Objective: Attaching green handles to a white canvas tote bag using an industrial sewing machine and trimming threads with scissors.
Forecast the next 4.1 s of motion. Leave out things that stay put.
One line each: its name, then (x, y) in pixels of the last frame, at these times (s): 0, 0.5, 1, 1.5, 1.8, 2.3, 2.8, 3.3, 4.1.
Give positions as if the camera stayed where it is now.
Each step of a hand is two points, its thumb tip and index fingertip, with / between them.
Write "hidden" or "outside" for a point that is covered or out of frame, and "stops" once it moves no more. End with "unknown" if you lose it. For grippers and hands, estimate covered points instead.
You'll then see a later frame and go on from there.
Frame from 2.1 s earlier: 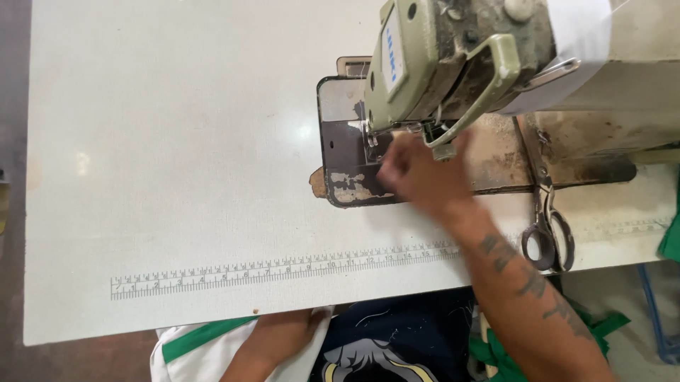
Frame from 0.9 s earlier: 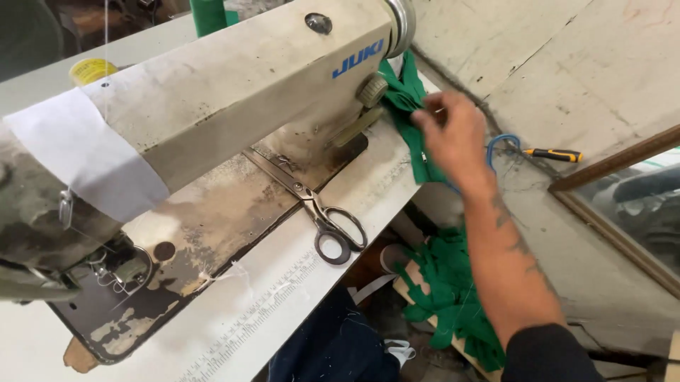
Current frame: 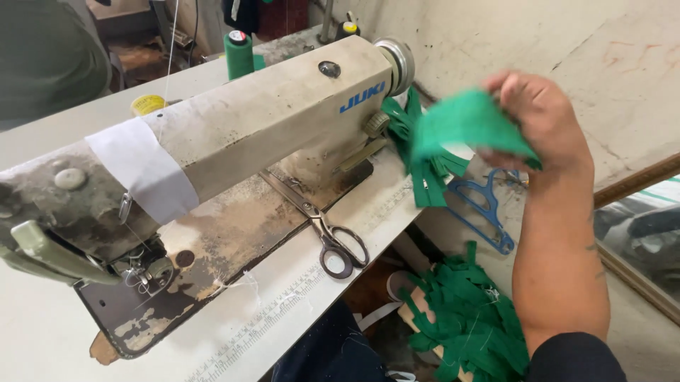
green zipper strip: (467, 125) (338, 332) outside outside outside outside outside outside outside
left hand: outside/(320, 335) outside outside/(154, 358) (176, 362)/(169, 364) (172, 355)/(170, 361) (133, 363)/(133, 356) (69, 377)/(101, 363) (96, 373)/(104, 373) (107, 365)/(113, 367)
right hand: (500, 89)/(490, 109) (366, 290)/(331, 269) outside/(126, 325) (177, 351)/(176, 336) (176, 341)/(178, 333) (183, 316)/(162, 324) (160, 377)/(146, 381) (161, 341)/(142, 313) (150, 341)/(143, 334)

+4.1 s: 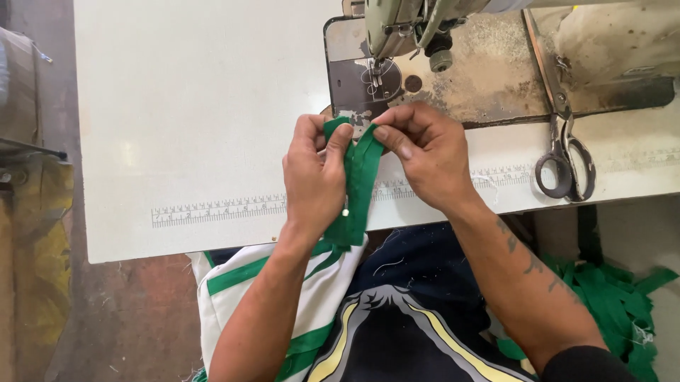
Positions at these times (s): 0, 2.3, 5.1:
green zipper strip: (355, 196) (357, 164) (366, 170)
left hand: (344, 123)/(342, 129) (376, 130)/(363, 93) (379, 126)/(365, 83)
right hand: (377, 126)/(375, 117) (412, 89)/(412, 87) (504, 72)/(504, 67)

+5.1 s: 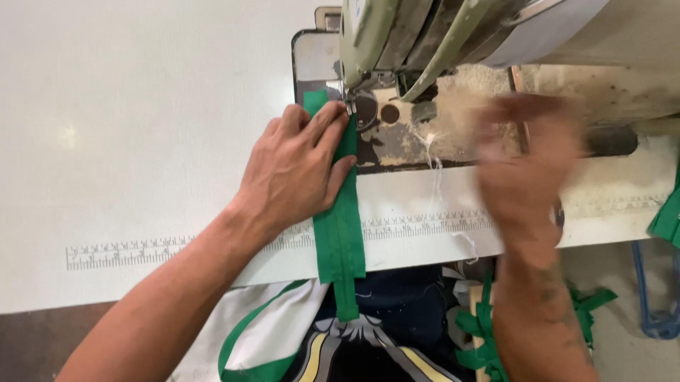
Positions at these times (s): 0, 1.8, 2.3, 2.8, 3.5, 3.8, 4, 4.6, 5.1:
green zipper strip: (338, 207) (344, 197) (335, 205) (299, 255) (320, 260) (318, 257) (319, 256) (187, 129) (218, 115)
large metal scissors: (524, 136) (524, 136) (524, 136) (524, 136) (439, 319) (370, 305) (376, 303) (529, 162) (526, 153)
left hand: (355, 159)/(341, 109) (366, 176)/(343, 108) (356, 190)/(333, 125) (326, 276)/(292, 213) (332, 262)/(304, 220) (325, 262)/(307, 219) (326, 258)/(306, 218) (166, 167)/(222, 138) (280, 209)/(285, 201)

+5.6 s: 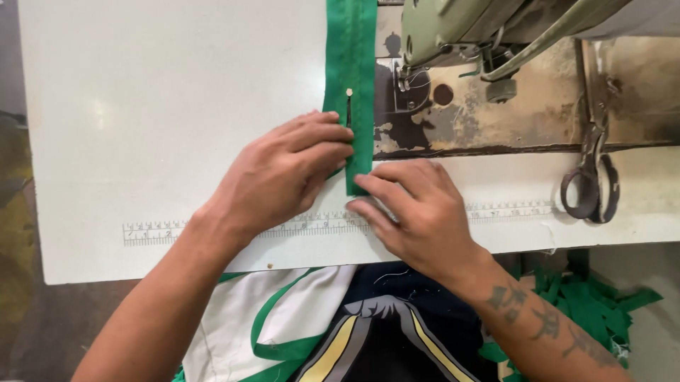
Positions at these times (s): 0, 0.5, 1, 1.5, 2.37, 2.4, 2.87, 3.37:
green zipper strip: (350, 69) (352, 82) (350, 84) (350, 84) (351, 84) (351, 84) (351, 83) (377, 13)
left hand: (341, 164)/(353, 152) (353, 186)/(353, 170) (366, 176)/(349, 172) (361, 186)/(357, 177) (350, 171)/(353, 164) (339, 160)/(349, 148) (367, 179)/(370, 130) (388, 105)/(392, 53)
right hand: (350, 204)/(363, 179) (369, 188)/(370, 182) (395, 182)/(394, 167) (376, 226)/(376, 195) (371, 224)/(371, 191) (371, 225)/(372, 191) (377, 220)/(372, 189) (396, 160)/(396, 121)

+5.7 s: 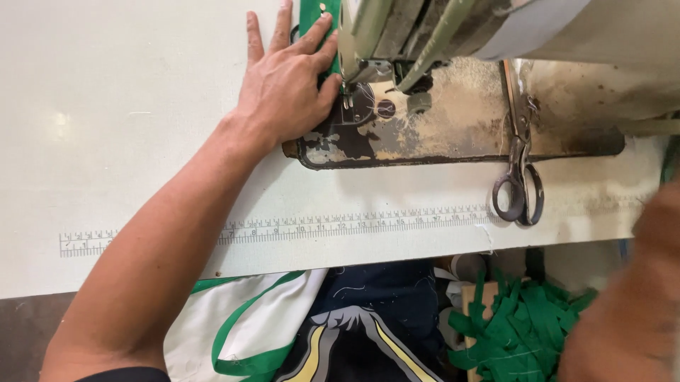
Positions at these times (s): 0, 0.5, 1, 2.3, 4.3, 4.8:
green zipper strip: (321, 15) outside outside (117, 84) hidden (474, 164)
large metal scissors: (517, 152) (517, 152) (517, 152) (339, 261) hidden hidden
white canvas tote bag with green handles: (246, 324) (246, 324) (246, 324) hidden (236, 318) (201, 364)
left hand: (341, 78)/(341, 30) (342, 72)/(351, 45) outside (238, 170)/(200, 123) (231, 308)/(237, 293) outside/(203, 366)

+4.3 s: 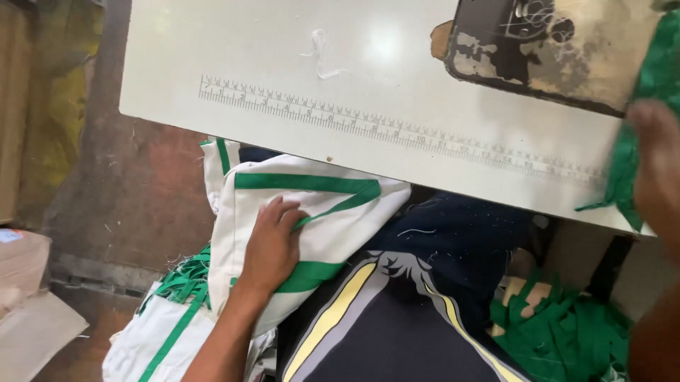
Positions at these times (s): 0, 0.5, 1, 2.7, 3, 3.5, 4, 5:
white canvas tote bag with green handles: (297, 233) (263, 263) (243, 241) hidden outside (224, 51) (244, 45) (330, 38)
left hand: (299, 222)/(306, 211) (265, 296)/(270, 260) (299, 208)/(296, 190) unknown

